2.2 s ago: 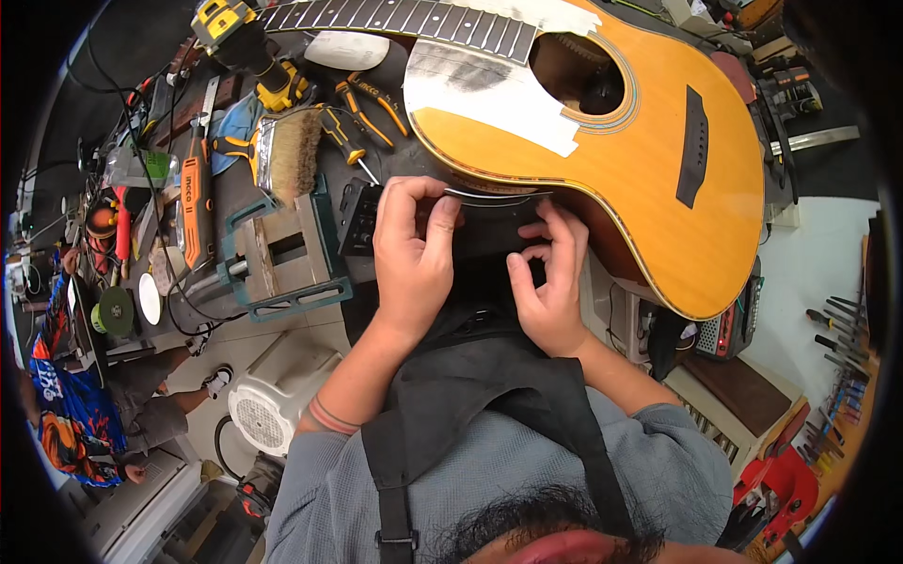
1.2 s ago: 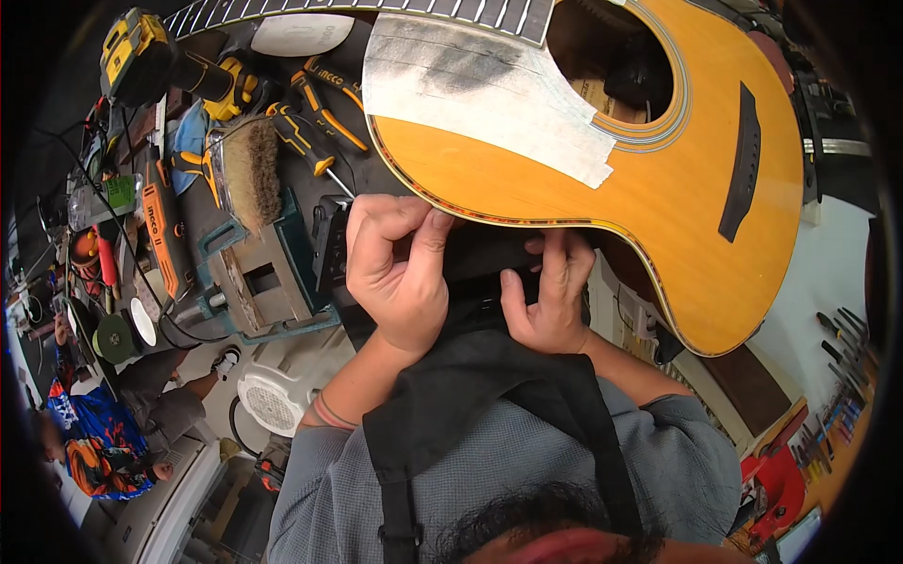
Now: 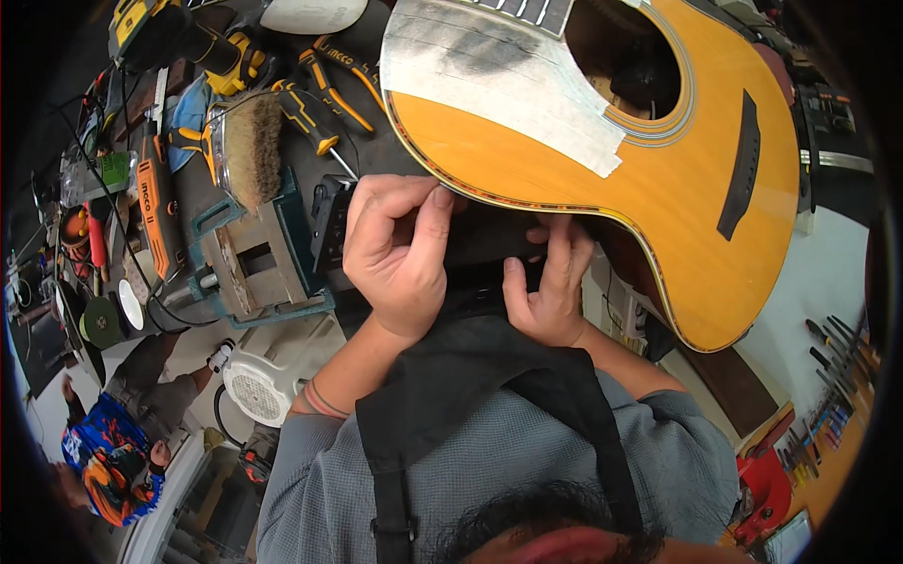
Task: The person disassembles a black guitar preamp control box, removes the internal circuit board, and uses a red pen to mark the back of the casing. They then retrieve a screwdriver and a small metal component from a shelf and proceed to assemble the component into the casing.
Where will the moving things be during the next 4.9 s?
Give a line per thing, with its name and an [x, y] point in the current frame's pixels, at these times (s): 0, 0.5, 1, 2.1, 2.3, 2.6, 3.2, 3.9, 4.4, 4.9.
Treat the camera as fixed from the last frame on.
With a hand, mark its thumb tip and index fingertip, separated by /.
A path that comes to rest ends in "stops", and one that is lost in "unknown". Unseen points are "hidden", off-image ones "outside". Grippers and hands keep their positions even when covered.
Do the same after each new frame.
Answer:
black curved rectangular mounting frame: [501, 210] [498, 208] [501, 211] [242, 345] [238, 351] [238, 336] [272, 329] [296, 306] [314, 324] [260, 388]
black guitar preamp control box: [332, 224] [332, 224] [332, 224] [332, 224] [312, 199] [266, 197] [246, 429] hidden hidden hidden
left hand: [442, 193]/[441, 187] [440, 192]/[439, 189] [443, 193]/[442, 188] [212, 381]/[215, 369] [208, 386]/[211, 373] [209, 371]/[210, 357] [230, 351]/[233, 334] [246, 322]/[254, 308] [270, 333]/[274, 326] [240, 384]/[248, 391]
right hand: [515, 262]/[557, 204] [513, 263]/[551, 201] [515, 263]/[552, 205] [372, 211]/[289, 201] [354, 190]/[282, 173] [303, 207]/[233, 167] [298, 401]/[186, 437] unknown

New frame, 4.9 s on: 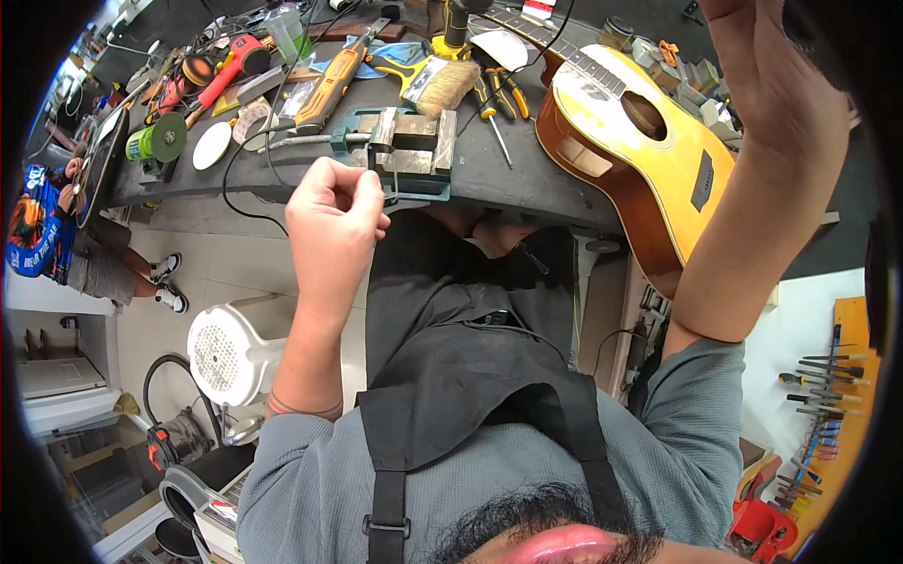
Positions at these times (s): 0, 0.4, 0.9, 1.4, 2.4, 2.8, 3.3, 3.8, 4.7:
black curved rectangular mounting frame: [387, 188] [453, 192] [490, 194] [503, 205] [510, 231] [496, 256] [502, 292] [497, 305] [486, 311]
black guitar preamp control box: hidden hidden [585, 62] [532, 197] [523, 236] [498, 261] [500, 304] [499, 313] [487, 322]
left hand: [375, 172]/[370, 186] [446, 185]/[437, 202] [460, 176]/[454, 189] [476, 191]/[470, 200] [480, 219]/[482, 222] [454, 236]/[459, 238] [469, 282]/[475, 273] [474, 337]/[468, 300] [461, 336]/[457, 308]

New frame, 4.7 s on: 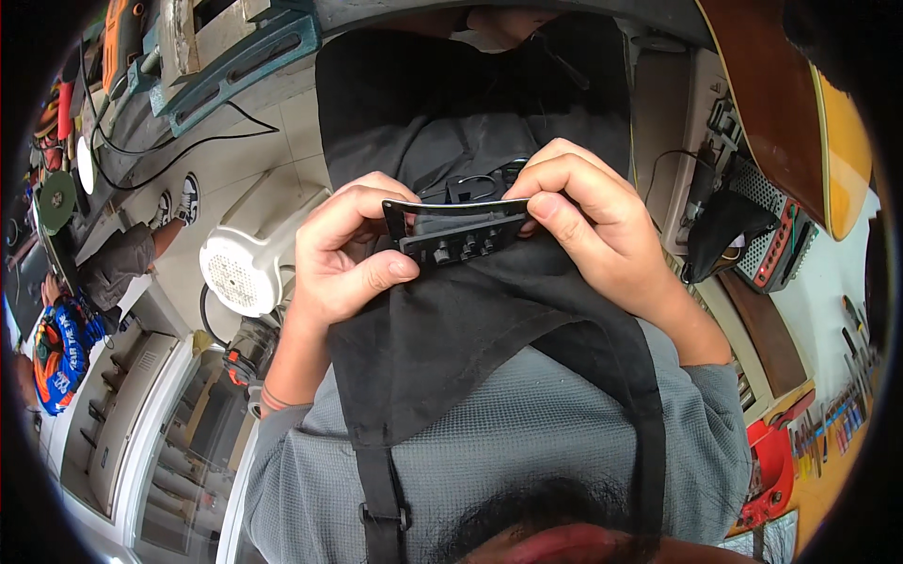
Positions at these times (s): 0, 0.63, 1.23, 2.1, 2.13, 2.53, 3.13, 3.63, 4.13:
black curved rectangular mounting frame: [457, 217] [454, 221] [467, 197] [468, 248] [466, 231] [476, 218] [491, 152] [513, 147] [510, 130]
black guitar preamp control box: [463, 234] [458, 235] [463, 199] [471, 212] [467, 219] [480, 236] [472, 136] [499, 115] [540, 115]
left hand: [418, 277]/[410, 216] [439, 263]/[426, 218] [428, 237]/[411, 188] [416, 257]/[417, 216] [418, 257]/[416, 208] [427, 260]/[429, 194] [378, 139]/[447, 113] [437, 123]/[467, 90] [465, 132]/[535, 95]
right hand: [531, 200]/[515, 202] [476, 249]/[464, 205] [494, 217]/[498, 144] [524, 226]/[536, 204] [522, 224]/[533, 197] [526, 231]/[529, 192] [517, 189]/[491, 46] [532, 150]/[525, 38] [502, 218]/[617, 0]

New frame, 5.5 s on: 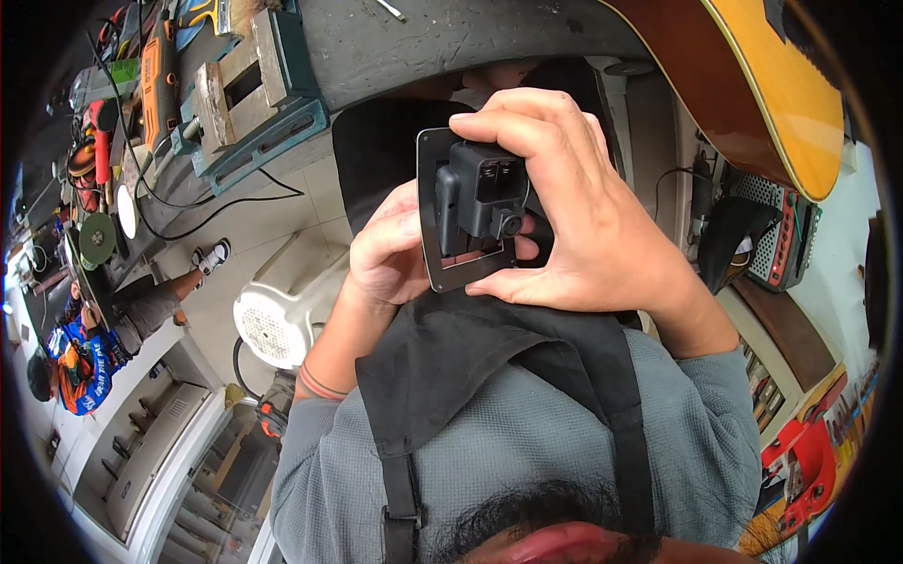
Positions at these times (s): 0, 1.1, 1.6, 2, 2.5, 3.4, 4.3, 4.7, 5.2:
black curved rectangular mounting frame: [470, 207] [497, 180] [473, 171] [450, 166] [467, 167] [474, 180] [476, 177] [477, 168] [447, 154]
black guitar preamp control box: [480, 197] [480, 179] [463, 179] [444, 175] [473, 174] [484, 182] [486, 179] [487, 173] [450, 164]
left hand: [418, 209]/[501, 170] [502, 215]/[460, 173] [471, 189]/[430, 156] [459, 182]/[406, 155] [497, 206]/[422, 163] [455, 213]/[416, 183] [453, 208]/[414, 174] [445, 198]/[398, 177] [410, 180]/[361, 175]
right hand: [495, 272]/[460, 125] [499, 221]/[504, 104] [478, 227]/[488, 107] [475, 252]/[477, 110] [485, 232]/[496, 93] [495, 238]/[492, 106] [495, 236]/[491, 110] [496, 236]/[509, 88] [564, 147]/[567, 109]

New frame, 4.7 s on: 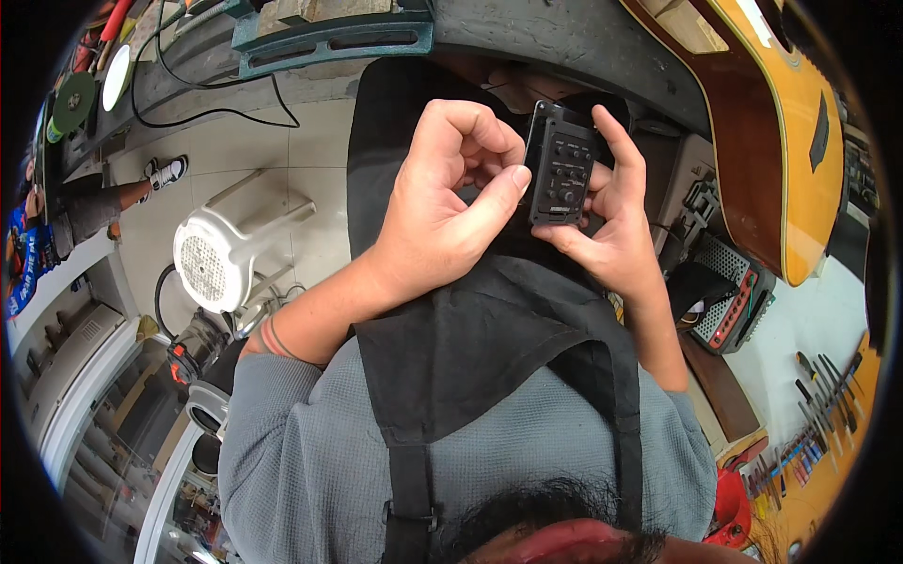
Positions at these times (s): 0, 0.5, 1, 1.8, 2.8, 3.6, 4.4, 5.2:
black curved rectangular mounting frame: [557, 162] [549, 138] [536, 136] [561, 199] [550, 207] [547, 208] [557, 180] [544, 156]
black guitar preamp control box: [564, 171] [549, 148] [535, 145] [560, 208] [549, 216] [546, 218] [556, 189] [545, 161]
left hand: [521, 177]/[493, 138] [498, 146]/[449, 118] [489, 144]/[440, 114] [518, 203]/[472, 169] [524, 284]/[549, 141] [515, 283]/[546, 156] [505, 167]/[520, 124] [485, 163]/[508, 114]
right hand: [538, 230]/[599, 107] [586, 171]/[600, 140] [560, 187]/[582, 133] [528, 259]/[600, 136] [524, 258]/[590, 145] [524, 257]/[583, 143] [530, 240]/[589, 118] [528, 217]/[578, 91]

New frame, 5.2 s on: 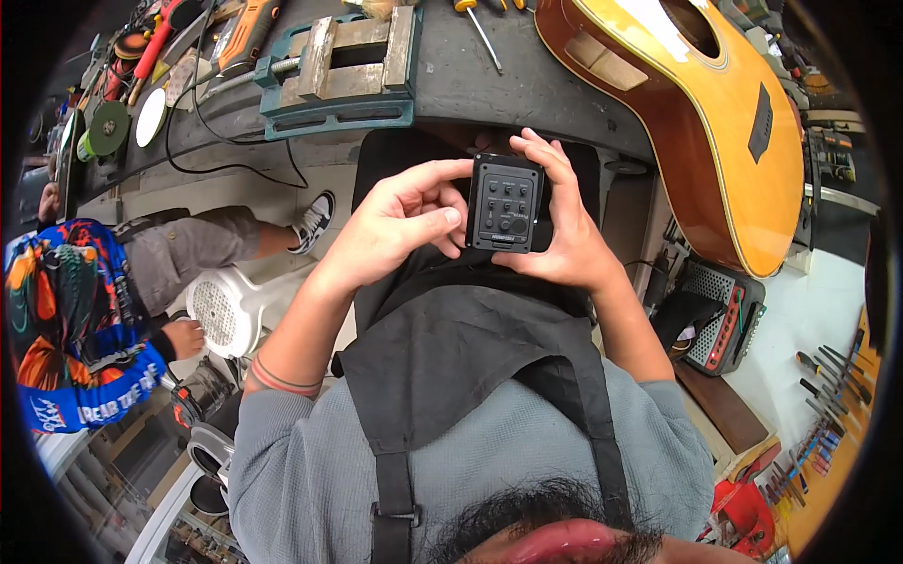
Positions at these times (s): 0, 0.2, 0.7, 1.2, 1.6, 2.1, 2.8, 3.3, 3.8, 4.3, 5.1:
black curved rectangular mounting frame: [505, 202] [503, 199] [505, 196] [510, 200] [525, 219] [526, 226] [551, 230] [544, 230] [538, 225] [555, 223] [567, 235]
black guitar preamp control box: [506, 206] [503, 205] [505, 201] [509, 205] [524, 224] [527, 231] [563, 233] [553, 230] [550, 227] [567, 222] [579, 235]
left hand: [457, 211]/[475, 170] [459, 210]/[474, 168] [470, 206]/[477, 163] [479, 208]/[485, 168] [493, 227]/[501, 188] [496, 233]/[502, 194] [511, 238]/[514, 196] [491, 218]/[493, 179] [375, 55]/[383, 20] [451, 40]/[459, 21] [475, 12]/[495, 7]
right hand: [501, 256]/[526, 145] [502, 254]/[521, 145] [509, 252]/[527, 138] [544, 230]/[562, 172] [532, 216]/[546, 170] [520, 248]/[544, 175] [578, 246]/[554, 181] [582, 240]/[538, 177] [575, 243]/[539, 174] [585, 240]/[564, 171] [596, 256]/[575, 187]

